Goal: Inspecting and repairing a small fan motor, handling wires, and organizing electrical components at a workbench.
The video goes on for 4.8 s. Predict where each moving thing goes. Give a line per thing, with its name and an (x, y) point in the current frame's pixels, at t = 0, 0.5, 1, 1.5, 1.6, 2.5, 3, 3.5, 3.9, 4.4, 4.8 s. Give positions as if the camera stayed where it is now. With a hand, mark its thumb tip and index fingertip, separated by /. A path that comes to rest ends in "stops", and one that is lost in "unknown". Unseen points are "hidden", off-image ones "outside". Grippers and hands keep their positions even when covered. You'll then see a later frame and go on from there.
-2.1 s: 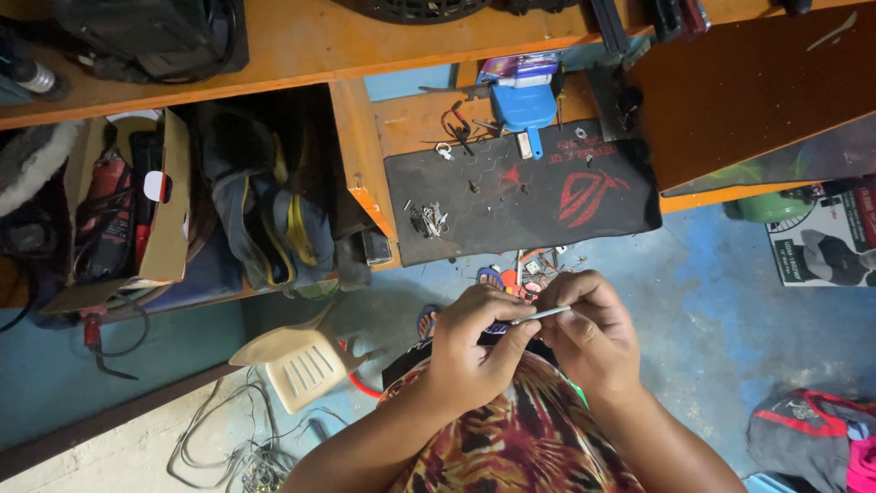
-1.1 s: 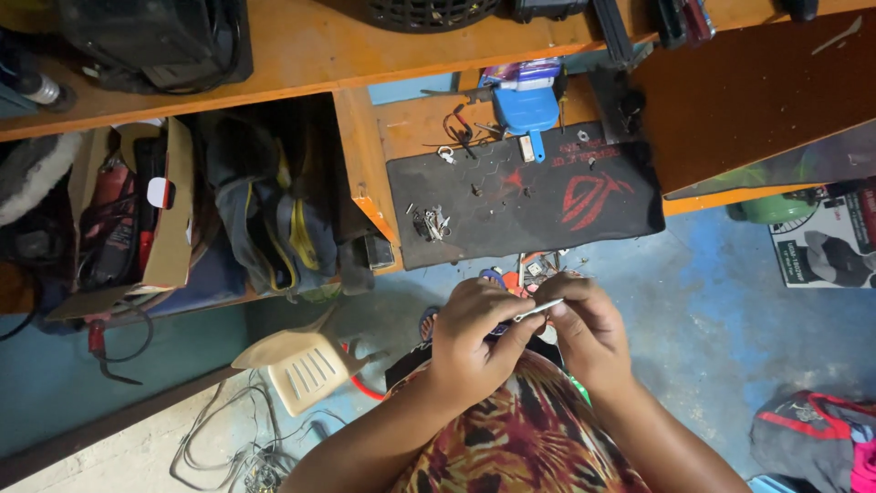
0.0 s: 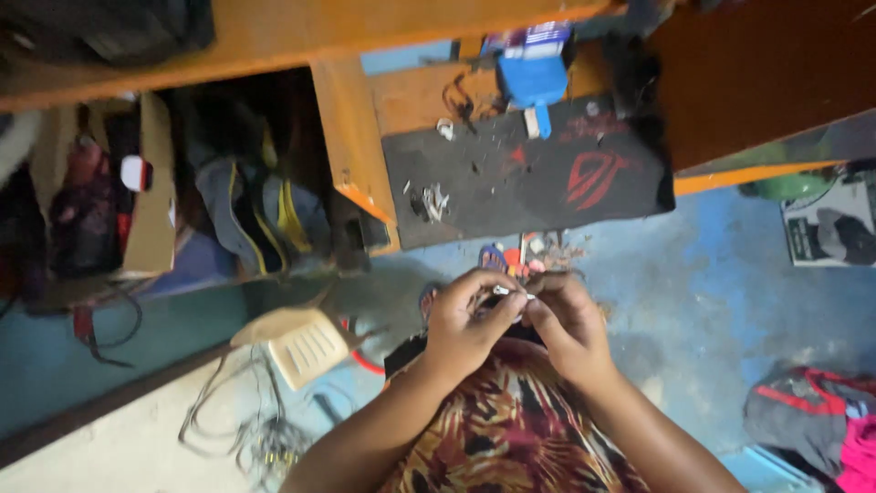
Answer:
small silver wrench: (515, 293) (483, 292) (481, 272) (444, 203) (444, 203) (444, 203) (444, 203) (444, 203) hidden hidden hidden
small dark screw: (475, 167) (475, 167) (475, 167) (475, 167) (475, 167) (450, 187) hidden hidden hidden hidden hidden
small dark screw: (530, 168) (530, 168) (530, 168) (530, 168) (530, 168) (530, 168) (535, 181) (541, 185) (568, 187) hidden hidden
left hand: (520, 298)/(515, 291) (488, 304)/(480, 297) (479, 301)/(460, 274) (470, 322)/(462, 306) (466, 324)/(458, 310) (473, 318)/(466, 305) (479, 321)/(473, 310) (479, 283)/(473, 278) (541, 250)/(540, 232) (504, 247)/(502, 241) (419, 240)/(418, 240)
right hand: (537, 307)/(531, 301) (489, 320)/(489, 308) (484, 296)/(488, 291) (457, 224)/(460, 230) (467, 212)/(471, 207) (454, 218)/(448, 203) (530, 202)/(529, 194) (542, 214)/(538, 212) (560, 250)/(553, 249) (539, 247)/(534, 246) (526, 267)/(523, 268)

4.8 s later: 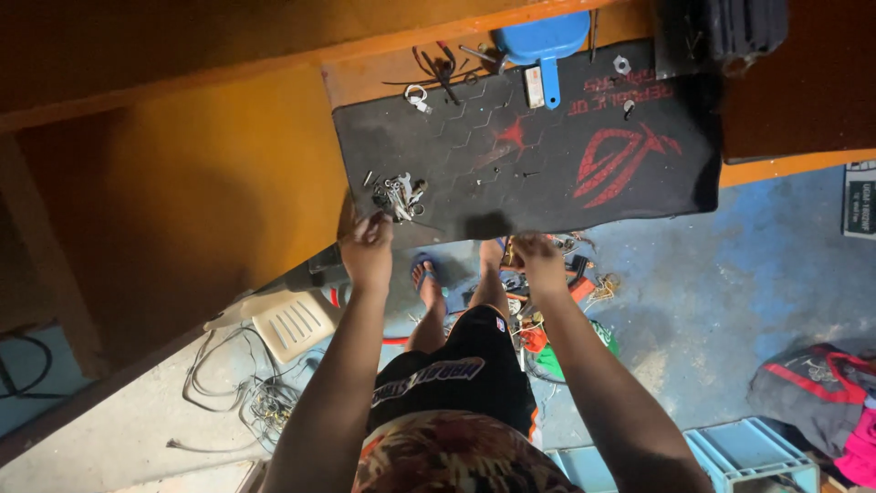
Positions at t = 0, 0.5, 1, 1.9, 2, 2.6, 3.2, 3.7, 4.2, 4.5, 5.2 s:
thin black screw: (528, 174) (527, 177) (411, 208) (473, 205) (471, 221) (514, 271) (518, 266) (468, 272) (420, 219) hidden hidden
left hand: (387, 220)/(387, 219) (389, 275)/(384, 269) (395, 276)/(392, 268) (423, 261)/(422, 248) (439, 250)/(438, 234) (493, 278)/(495, 262) (484, 276)/(487, 266) (460, 272)/(453, 263) (418, 256)/(405, 232) (411, 252)/(399, 232) (470, 263)/(461, 253)
right hand: (515, 250)/(512, 250) (528, 181)/(530, 175) (417, 217)/(417, 205) (487, 208)/(480, 205) (490, 223)/(480, 216) (506, 276)/(500, 271) (499, 274)/(498, 276) (465, 269)/(463, 270) (422, 216)/(426, 208) (469, 197)/(479, 202) (578, 172)/(580, 164)

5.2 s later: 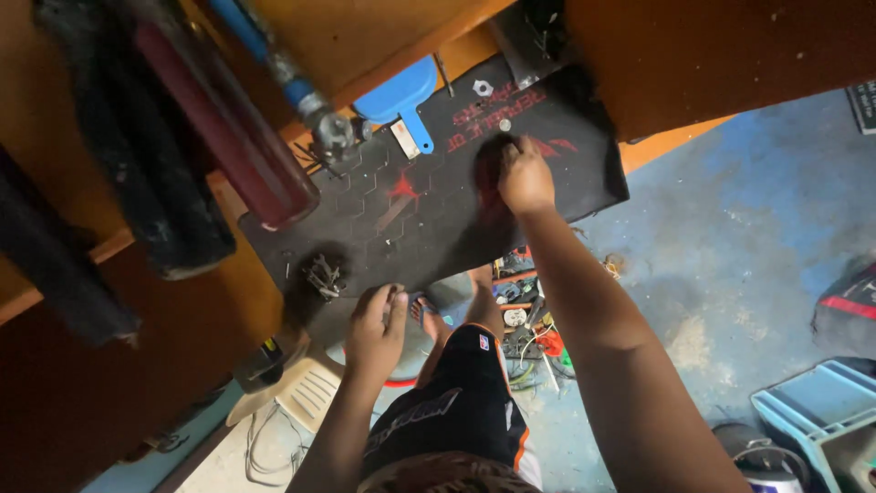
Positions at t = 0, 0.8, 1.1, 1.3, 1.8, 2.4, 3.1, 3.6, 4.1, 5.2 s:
small dark metal fitting: (511, 142) (504, 266) (500, 288) (504, 297) (513, 315) (509, 316) (600, 282) hidden hidden hidden
clear plastic bag: (530, 48) (530, 48) (530, 48) (530, 48) (530, 48) (530, 48) (530, 48) (530, 48) (542, 77) (446, 135)
left hand: (404, 297)/(397, 288) (486, 282)/(479, 259) (485, 294)/(484, 286) (486, 303)/(483, 292) (497, 323)/(494, 312) (504, 330)/(509, 327) (505, 334)/(505, 311) (467, 294)/(463, 277) (449, 281)/(445, 264) (423, 268)/(419, 258)
right hand: (505, 161)/(505, 152) (531, 267)/(521, 259) (517, 286)/(508, 280) (518, 293)/(507, 289) (516, 318)/(516, 299) (515, 322)/(510, 313) (595, 284)/(615, 274) (540, 132)/(550, 107) (531, 134)/(538, 89) (460, 194)/(481, 169)

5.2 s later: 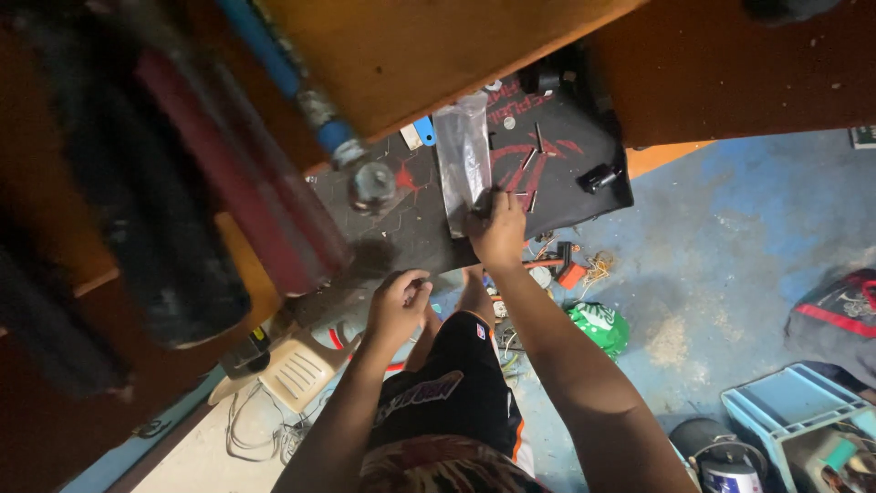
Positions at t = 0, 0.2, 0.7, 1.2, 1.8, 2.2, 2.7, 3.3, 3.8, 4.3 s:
clear plastic bag: (464, 162) (462, 173) (452, 253) (419, 258) (334, 305) (324, 357) (330, 343) (295, 310) (216, 88) (5, 62)
left hand: (430, 286)/(426, 275) (426, 284)/(422, 273) (455, 284)/(455, 269) (420, 296)/(420, 279) (349, 333)/(349, 312) (332, 388)/(334, 358) (330, 439)/(327, 404) (359, 483)/(321, 440) (352, 369)/(212, 322) (191, 281)/(41, 159)
right hand: (470, 217)/(492, 195) (478, 217)/(487, 211) (481, 304)/(484, 289) (459, 311)/(454, 297) (452, 309)/(443, 298) (384, 392)/(376, 354) (395, 390)/(388, 372) (424, 421)/(452, 381) (495, 330)/(506, 272) (590, 243)/(594, 219)

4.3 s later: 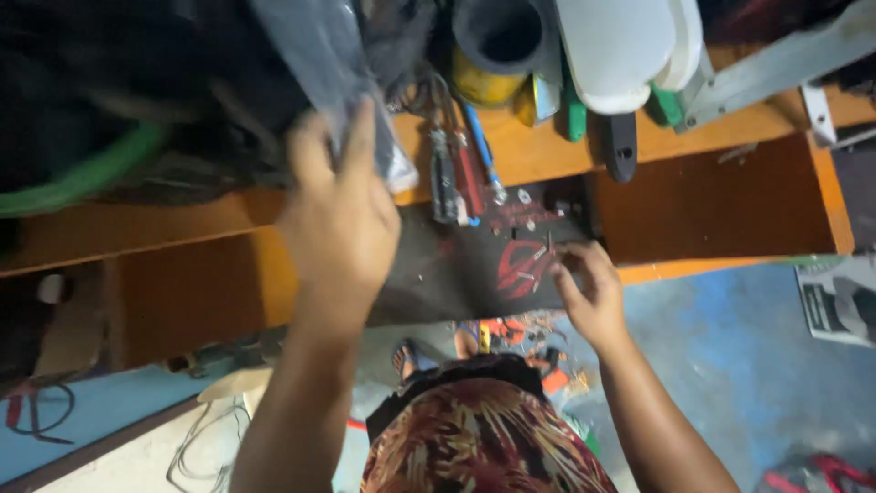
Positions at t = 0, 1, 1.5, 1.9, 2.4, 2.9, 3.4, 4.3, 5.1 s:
clear plastic bag: (333, 75) (305, 205) stops
short metal pin: (526, 275) (526, 275) (526, 275) (474, 282) hidden hidden hidden hidden hidden
left hand: (365, 173)/(366, 101) (389, 303)/(373, 288) (393, 331)/(387, 319) (388, 334)/(382, 322) (366, 354)/(361, 345) (351, 378)/(347, 366) (384, 359)/(382, 346) (386, 348)/(382, 339) (354, 367)/(353, 363)
right hand: (555, 267)/(559, 250) (518, 288)/(527, 278) (494, 290)/(497, 278) (479, 283)/(483, 281) (471, 286)/(480, 279) (392, 296)/(405, 289) (517, 274)/(528, 282) (477, 275)/(485, 277) (442, 297)/(447, 294)

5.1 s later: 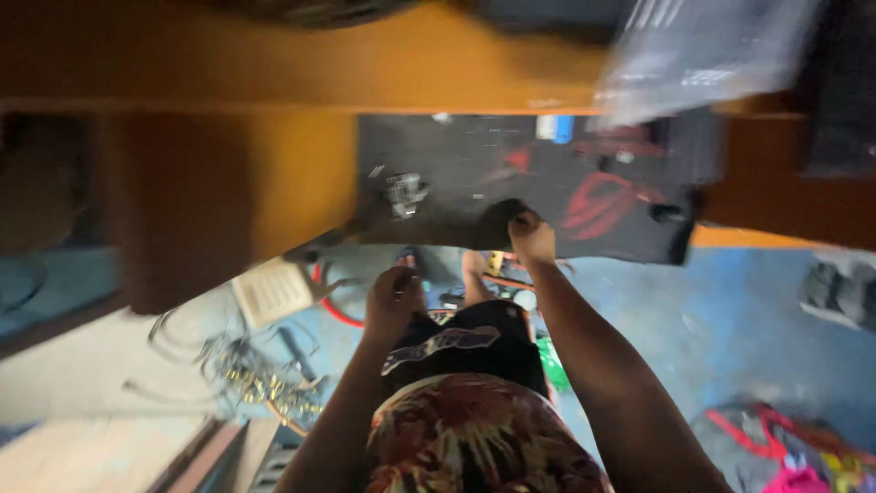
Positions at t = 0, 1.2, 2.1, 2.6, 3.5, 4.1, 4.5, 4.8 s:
black cylindrical part: (665, 212) (665, 212) (665, 212) (665, 212) (632, 246) (671, 296) (635, 320) (597, 332)
left hand: (416, 281)/(413, 277) (584, 239)/(589, 222) (436, 237)/(438, 236) (398, 251)/(407, 243) (529, 277)/(529, 254) (635, 313)/(651, 282) (607, 339)/(632, 309) (581, 359)/(608, 342)
right hand: (513, 218)/(517, 215) (610, 247)/(595, 239) (547, 266)/(535, 271) (572, 273)/(566, 278) (611, 258)/(605, 240) (646, 315)/(626, 283) (630, 326)/(605, 290) (599, 335)/(574, 305)

